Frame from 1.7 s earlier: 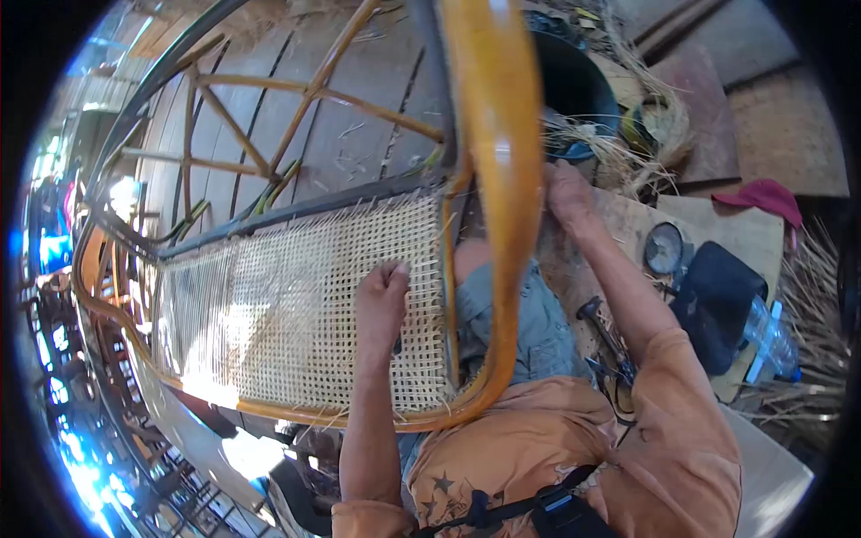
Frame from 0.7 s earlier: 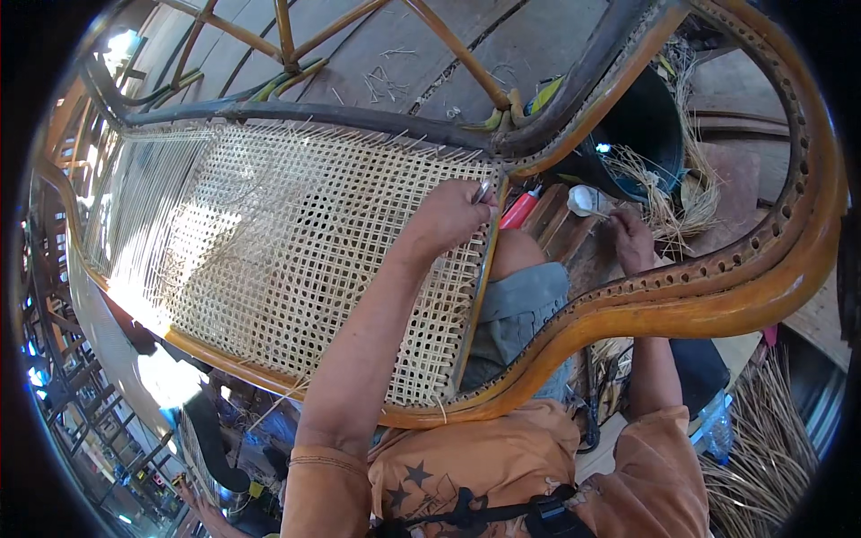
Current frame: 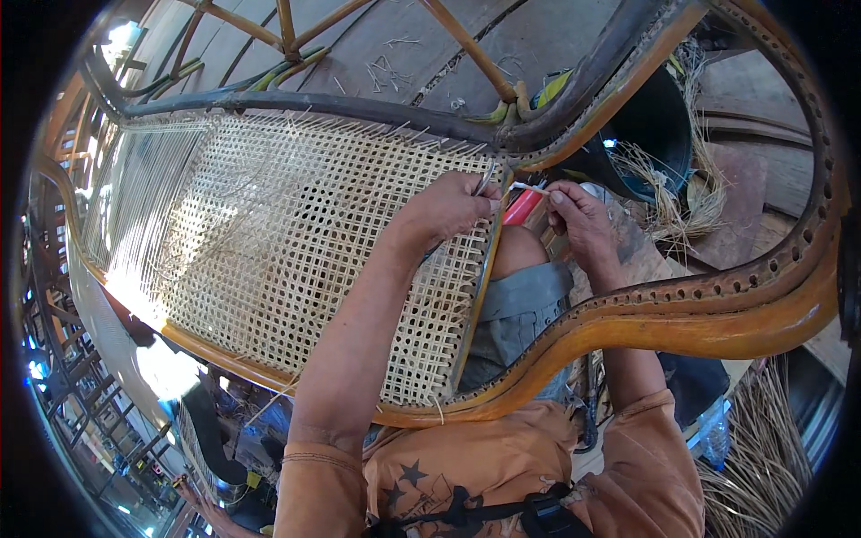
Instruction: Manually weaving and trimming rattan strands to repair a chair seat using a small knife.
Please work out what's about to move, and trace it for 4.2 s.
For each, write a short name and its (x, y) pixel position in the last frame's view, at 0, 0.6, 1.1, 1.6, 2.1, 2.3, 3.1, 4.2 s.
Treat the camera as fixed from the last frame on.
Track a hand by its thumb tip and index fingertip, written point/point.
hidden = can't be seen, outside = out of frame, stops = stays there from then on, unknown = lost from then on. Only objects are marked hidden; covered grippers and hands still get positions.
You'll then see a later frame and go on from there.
small knife with dark wrapped handle: (474, 195) (464, 209) (437, 216) (441, 220) (409, 235) (377, 278) (394, 276) (314, 332)
thin wooden glue applicator stick: (535, 190) (573, 184) (616, 215) (619, 210) (615, 209) hidden hidden hidden
short thin rattan strand: (507, 192) hidden hidden hidden hidden (510, 217) (492, 218) hidden
left hand: (502, 208)/(499, 209) (502, 211)/(497, 209) (478, 212)/(467, 217) (482, 214)/(463, 219) (432, 238)/(400, 237) (404, 271)/(389, 266) (395, 280)/(385, 286) (325, 333)/(319, 334)
right hand: (551, 196)/(543, 195) (585, 199)/(579, 190) (630, 231)/(625, 226) (632, 222)/(625, 218) (624, 209)/(626, 197) (539, 216)/(535, 198) (509, 216)/(504, 206) (660, 222)/(669, 200)

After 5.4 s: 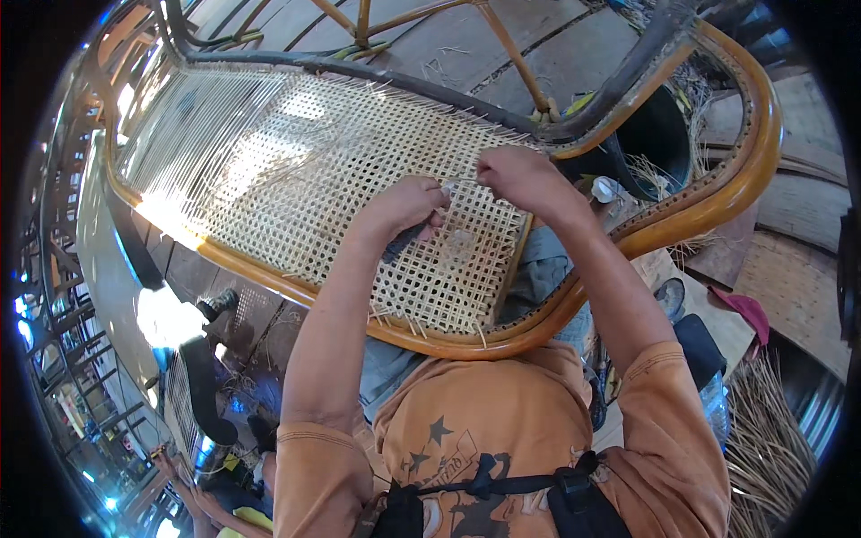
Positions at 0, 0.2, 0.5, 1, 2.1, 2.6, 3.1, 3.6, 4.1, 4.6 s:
small knife with dark wrapped handle: (418, 225) (417, 221) (423, 198) (364, 233) (361, 240) (442, 209) (425, 176) (419, 185) (410, 190) (379, 201)
thin pale rattan strand: (463, 180) (468, 184) (460, 179) (448, 122) (468, 156) (480, 195) (499, 185) (497, 197) (486, 203) (482, 200)
left hand: (453, 194)/(450, 211) (454, 185)/(447, 204) (454, 182)/(448, 192) (400, 215)/(399, 208) (368, 215)/(375, 227) (442, 214)/(436, 222) (465, 199)/(468, 191) (456, 210)/(456, 206) (467, 199)/(458, 199) (434, 210)/(434, 207)
right hand: (483, 172)/(487, 168) (483, 186)/(487, 185) (471, 170)/(476, 167) (472, 108)/(469, 123) (396, 59)/(397, 62) (486, 200)/(488, 198) (497, 200)/(503, 194) (503, 199)/(509, 196) (497, 203)/(498, 200) (485, 204)/(490, 202)

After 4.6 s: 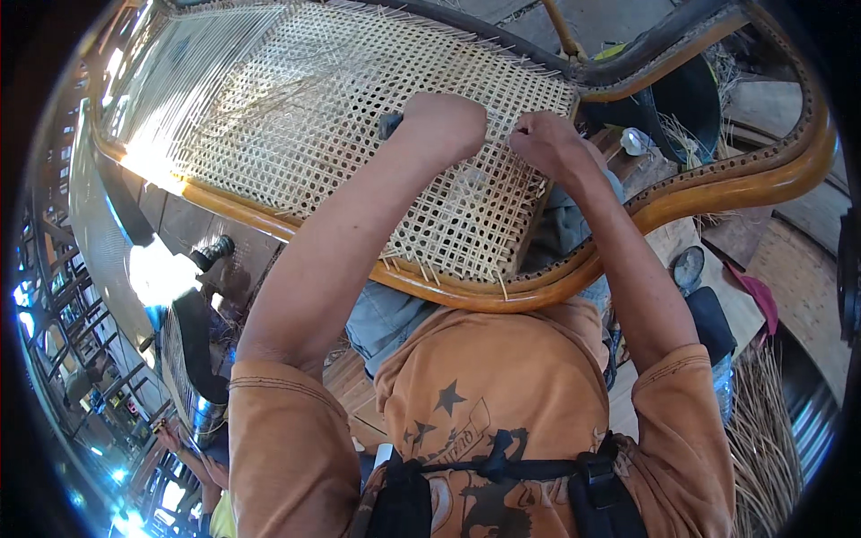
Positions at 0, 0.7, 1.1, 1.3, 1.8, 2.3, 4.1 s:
small knife with dark wrapped handle: (396, 126) (411, 119) (364, 98) (345, 126) (298, 182) (252, 251) (409, 170)
thin pale rattan strand: (513, 134) (504, 134) (485, 135) (466, 143) hidden hidden hidden
left hand: (460, 140)/(459, 138) (479, 143)/(472, 135) (433, 132)/(423, 136) (423, 146)/(408, 141) (373, 108)/(348, 118) (212, 226)/(229, 223) (398, 167)/(391, 177)
right hand: (517, 139)/(521, 138) (509, 142)/(514, 139) (520, 135)/(514, 130) (507, 132)/(506, 129) (519, 152)/(535, 152) (549, 132)/(539, 134) (761, 204)/(760, 191)

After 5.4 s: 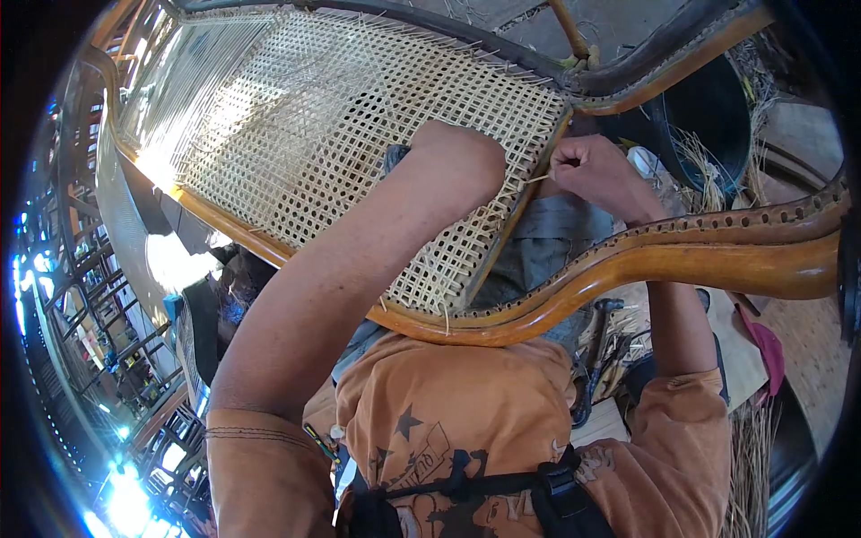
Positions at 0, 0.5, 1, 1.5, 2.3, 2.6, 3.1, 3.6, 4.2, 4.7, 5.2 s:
small knife with dark wrapped handle: (397, 159) (393, 144) (403, 141) (412, 143) (399, 144) (400, 151) (397, 152) (353, 142) (470, 170) (465, 169) (493, 183)
long thin rattan strand: (537, 179) (532, 186) (529, 192) (534, 184) (528, 191) (525, 193) (527, 193) (534, 187) (531, 184) (523, 190) (524, 179)
left hand: (471, 178)/(466, 174) (473, 177)/(464, 173) (474, 180)/(470, 174) (474, 183)/(478, 177) (464, 184)/(465, 182) (472, 182)/(471, 177) (482, 184)/(471, 173) (453, 177)/(430, 169) (469, 181)/(456, 170) (468, 182)/(459, 176) (480, 194)/(472, 185)
right hand: (560, 170)/(565, 179) (549, 193)/(549, 197) (542, 190)/(546, 195) (545, 178)/(550, 188) (534, 187)/(537, 193) (531, 191)/(530, 195) (535, 185)/(534, 188) (550, 178)/(548, 174) (545, 178)/(550, 179) (530, 187)/(534, 186) (531, 173)/(529, 174)

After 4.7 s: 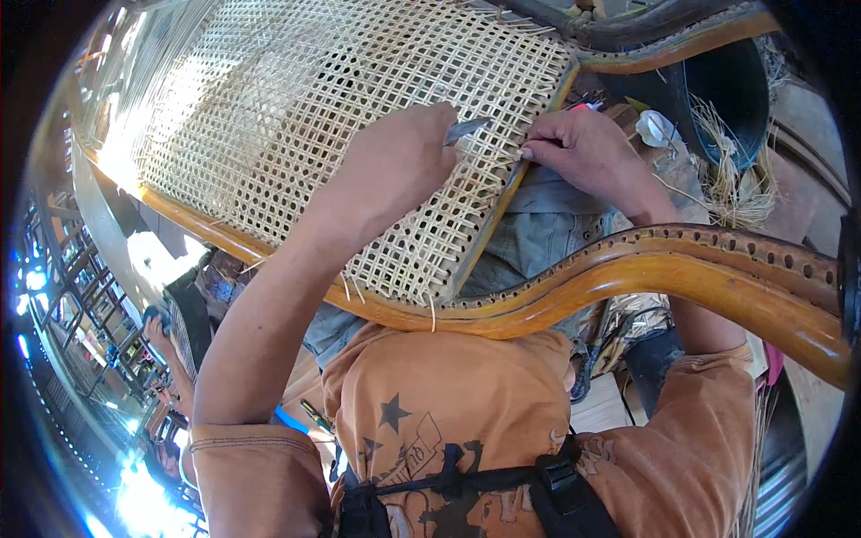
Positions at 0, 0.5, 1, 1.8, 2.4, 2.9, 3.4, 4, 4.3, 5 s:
small knife with dark wrapped handle: (449, 133) (484, 147) (359, 216) (373, 110) (423, 100) (384, 115) (287, 151) (258, 176) (216, 236) hidden
long thin rattan strand: (519, 153) (520, 140) (587, 175) (608, 174) (619, 166) (616, 165) (440, 154) (428, 155) (541, 143) (541, 143)
left hand: (453, 148)/(442, 141) (468, 161)/(459, 151) (354, 209)/(348, 202) (443, 143)/(450, 131) (470, 160)/(488, 142) (460, 149)/(464, 137) (377, 155)/(368, 137) (357, 164)/(332, 158) (308, 199)/(282, 208) (238, 244)/(233, 254)
right hand: (528, 152)/(533, 151) (530, 136)/(526, 137) (417, 171)/(420, 151) (522, 155)/(530, 152) (529, 152)/(534, 143) (520, 154)/(526, 146) (530, 141)/(505, 127) (522, 135)/(510, 133) (567, 138)/(565, 108) (629, 297)/(626, 295)

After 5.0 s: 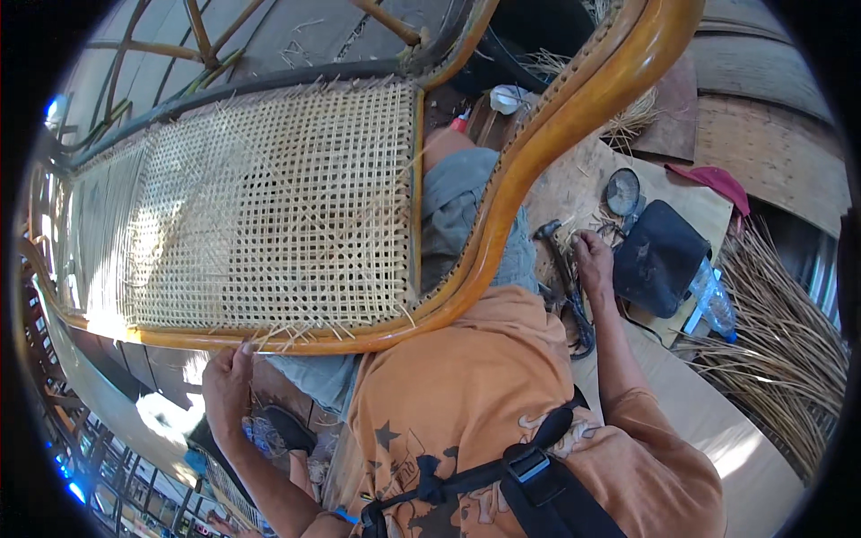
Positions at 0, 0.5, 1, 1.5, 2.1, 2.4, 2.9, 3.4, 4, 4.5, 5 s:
small knife with dark wrapped handle: hidden hidden (381, 145) (380, 149) (388, 168) (382, 168) (382, 168) (375, 156) (407, 154) (397, 132) (358, 235)
thin wooden glue applicator stick: hidden hidden (529, 105) (522, 106) (535, 110) (474, 116) (446, 123) (546, 108) (549, 115) (531, 106) hidden
long thin rattan strand: (417, 159) (434, 144) (417, 135) (419, 132) (421, 129) (422, 127) (419, 127) hidden hidden hidden (417, 174)
left hand: (239, 345)/(239, 360) (414, 149)/(409, 147) (405, 142)/(403, 149) (403, 129)/(406, 144) (420, 130)/(420, 141) (415, 130)/(414, 139) (417, 129)/(416, 138) (398, 165)/(380, 178) (402, 169)/(386, 176) (417, 139)/(385, 155) (362, 234)/(350, 233)
right hand: (574, 238)/(572, 239) (506, 154)/(504, 155) (538, 103)/(543, 94) (533, 108)/(532, 100) (548, 109)/(547, 106) (500, 111)/(492, 111) (470, 115)/(462, 118) (566, 115)/(560, 112) (569, 122)/(564, 119) (543, 108)/(541, 98) (430, 165)/(420, 158)

